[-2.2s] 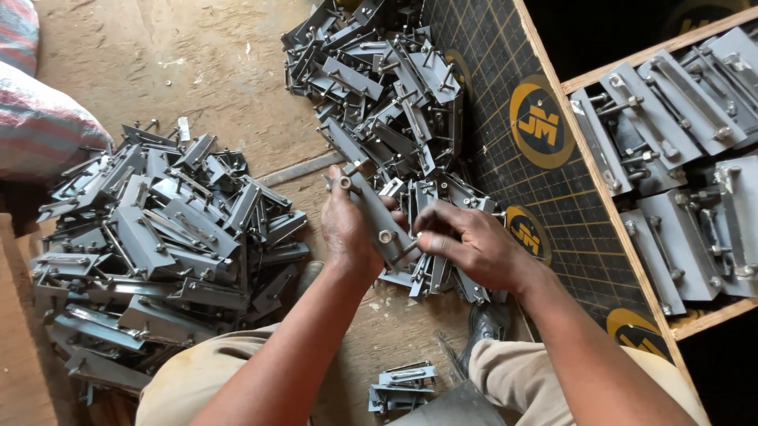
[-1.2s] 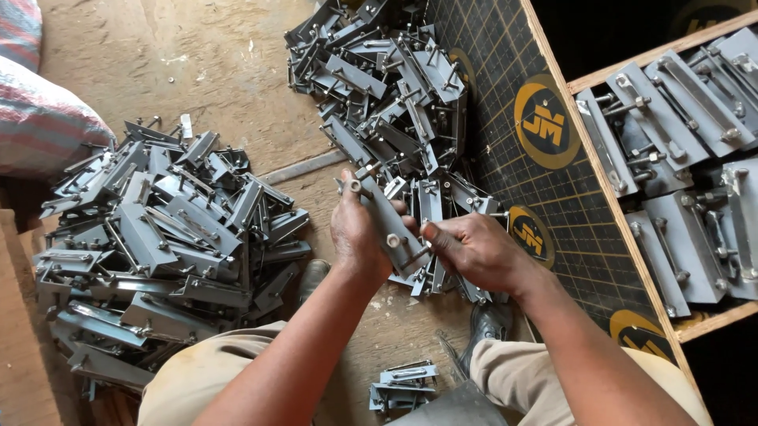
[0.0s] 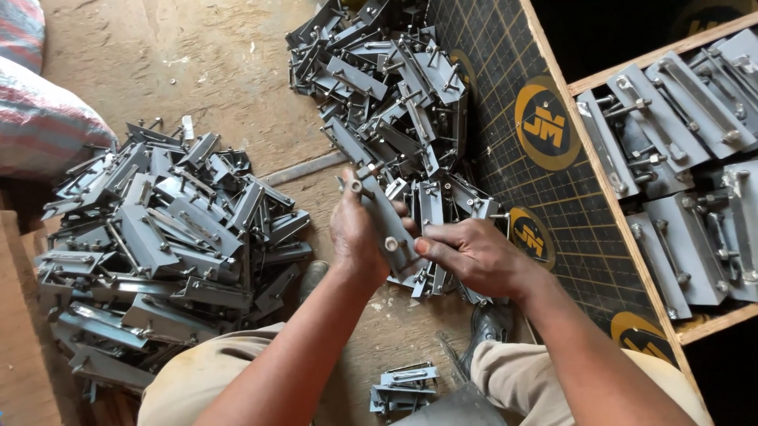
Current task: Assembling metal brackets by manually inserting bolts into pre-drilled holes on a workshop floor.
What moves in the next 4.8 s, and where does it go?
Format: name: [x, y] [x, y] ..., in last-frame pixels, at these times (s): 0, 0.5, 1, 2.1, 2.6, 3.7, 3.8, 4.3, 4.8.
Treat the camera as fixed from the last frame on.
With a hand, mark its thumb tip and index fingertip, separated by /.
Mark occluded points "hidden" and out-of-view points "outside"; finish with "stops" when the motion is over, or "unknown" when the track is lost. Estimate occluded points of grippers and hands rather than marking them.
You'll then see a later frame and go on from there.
grey metal angle bracket with bolts: [384, 222] [389, 226] [392, 220] [401, 209] [404, 212] [411, 214] stops
left hand: [345, 173]/[377, 186] [353, 172]/[383, 193] [364, 168]/[380, 181] [427, 194]/[400, 183] [427, 200]/[405, 188] [435, 211]/[411, 193] [435, 209]/[413, 193] [433, 206]/[412, 193] [431, 205]/[411, 190]
right hand: [413, 239]/[434, 267] [414, 247]/[441, 263] [444, 202]/[439, 229] [447, 197]/[448, 197] [453, 197]/[454, 214] [456, 195]/[454, 220] [459, 192]/[455, 221] [455, 197]/[454, 200] [453, 199]/[453, 213]

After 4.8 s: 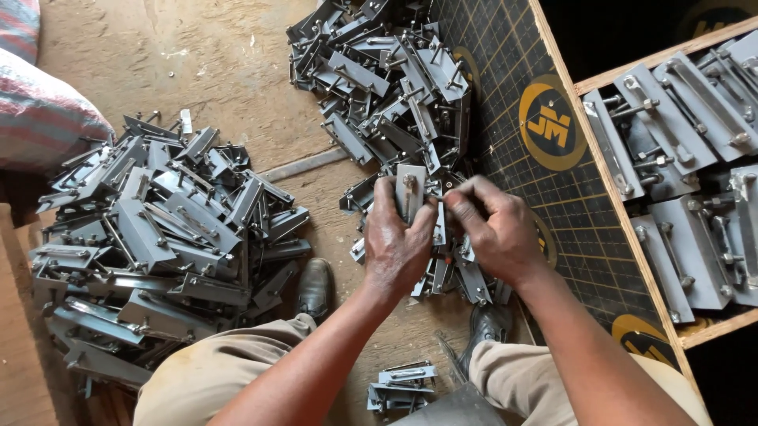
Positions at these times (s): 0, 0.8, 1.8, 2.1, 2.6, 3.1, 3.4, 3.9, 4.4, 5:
grey metal angle bracket with bolts: [410, 209] [412, 212] [410, 212] [413, 211] [416, 212] [369, 200] [374, 203] [376, 204] [376, 203] [383, 205]
left hand: [430, 202]/[410, 186] [438, 213]/[413, 191] [437, 212]/[411, 190] [436, 207]/[411, 188] [435, 211]/[414, 188] [385, 178]/[367, 186] [394, 180]/[377, 192] [398, 184]/[383, 193] [394, 184]/[377, 192] [400, 187]/[380, 187]
right hand: [453, 196]/[453, 210] [454, 183]/[446, 220] [454, 184]/[446, 213] [458, 192]/[449, 217] [451, 191]/[443, 220] [426, 237]/[429, 225] [430, 217]/[439, 236] [426, 234]/[431, 235] [423, 233]/[437, 243] [421, 233]/[435, 240]

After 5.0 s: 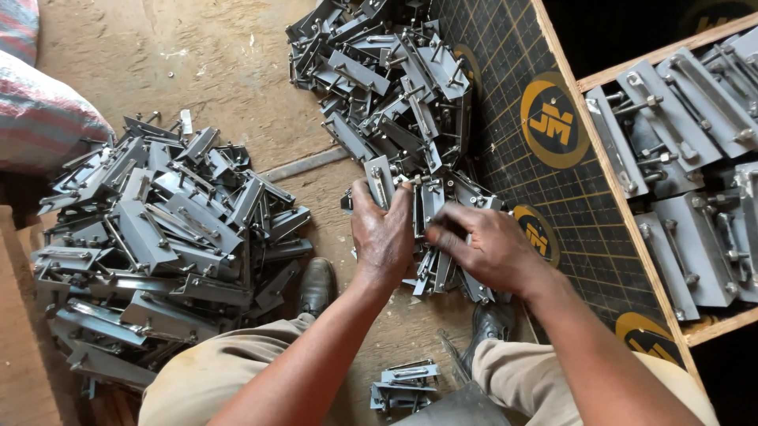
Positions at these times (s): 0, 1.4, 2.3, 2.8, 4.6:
grey metal angle bracket with bolts: [386, 205] [385, 207] [379, 206] [383, 206] [441, 211]
left hand: [404, 186]/[383, 186] [399, 189]/[381, 194] [405, 190]/[385, 195] [401, 191]/[380, 196] [433, 210]/[425, 187]
right hand: [425, 233]/[439, 240] [421, 231]/[444, 245] [422, 237]/[439, 241] [424, 234]/[435, 234] [443, 262]/[429, 249]

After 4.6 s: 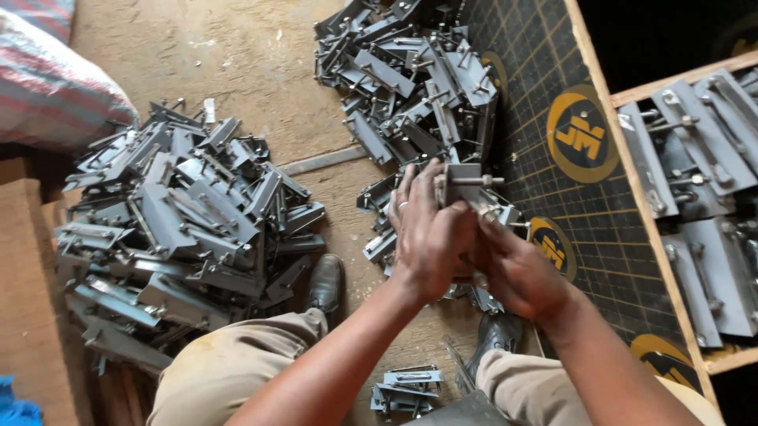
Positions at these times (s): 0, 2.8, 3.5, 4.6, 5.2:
grey metal angle bracket with bolts: [470, 213] [90, 213] stops
grey metal angle bracket with bolts: hidden hidden hidden [419, 166] [403, 206]
right hand: [471, 263]/[456, 250] [44, 198]/[72, 179] [330, 172]/[344, 162] [415, 157]/[423, 153] [426, 259]/[421, 228]

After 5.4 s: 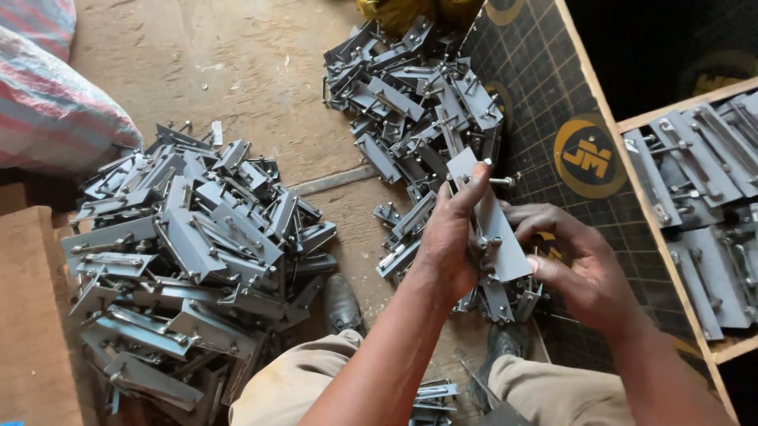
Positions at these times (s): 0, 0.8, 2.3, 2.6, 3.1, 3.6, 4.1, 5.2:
grey metal angle bracket with bolts: [488, 217] [508, 217] [492, 233] [496, 240] [493, 240] [498, 250] [500, 255] [484, 229]
left hand: [485, 167]/[475, 181] [467, 172]/[498, 186] [510, 195]/[497, 196] [515, 199]/[508, 202] [502, 198]/[496, 201] [477, 202]/[482, 224] [489, 205]/[500, 237] [458, 179]/[479, 198]
right hand: [525, 260]/[513, 242] [512, 243]/[515, 229] [535, 210]/[529, 190] [542, 201]/[526, 226] [541, 200]/[509, 224] [538, 199]/[512, 230] [533, 208]/[509, 238] [539, 190]/[504, 208]

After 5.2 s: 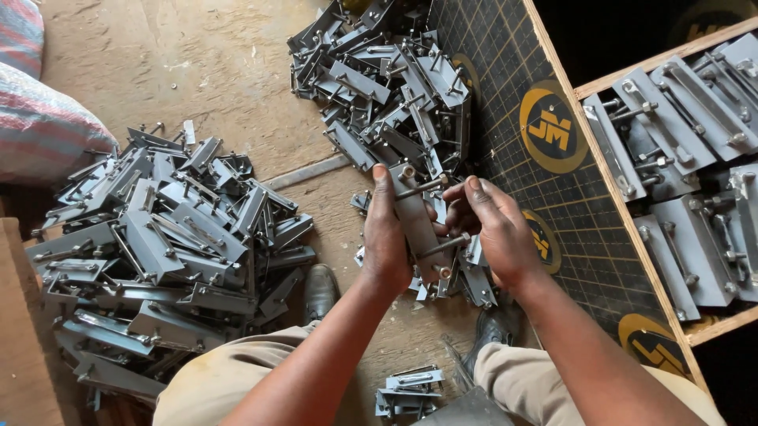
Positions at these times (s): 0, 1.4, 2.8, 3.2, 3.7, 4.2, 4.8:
grey metal angle bracket with bolts: [416, 221] [478, 273] [415, 223] [424, 228] [417, 231] stops
left hand: [379, 170]/[414, 188] [493, 270]/[483, 248] [425, 189]/[427, 190] [440, 191]/[439, 197] [424, 189]/[429, 198] stops
right hand: [471, 176]/[442, 196] [533, 165]/[502, 184] [452, 203]/[448, 179] [469, 177]/[454, 203] [455, 187]/[449, 211] [447, 199]/[447, 205] [438, 205]/[445, 210]

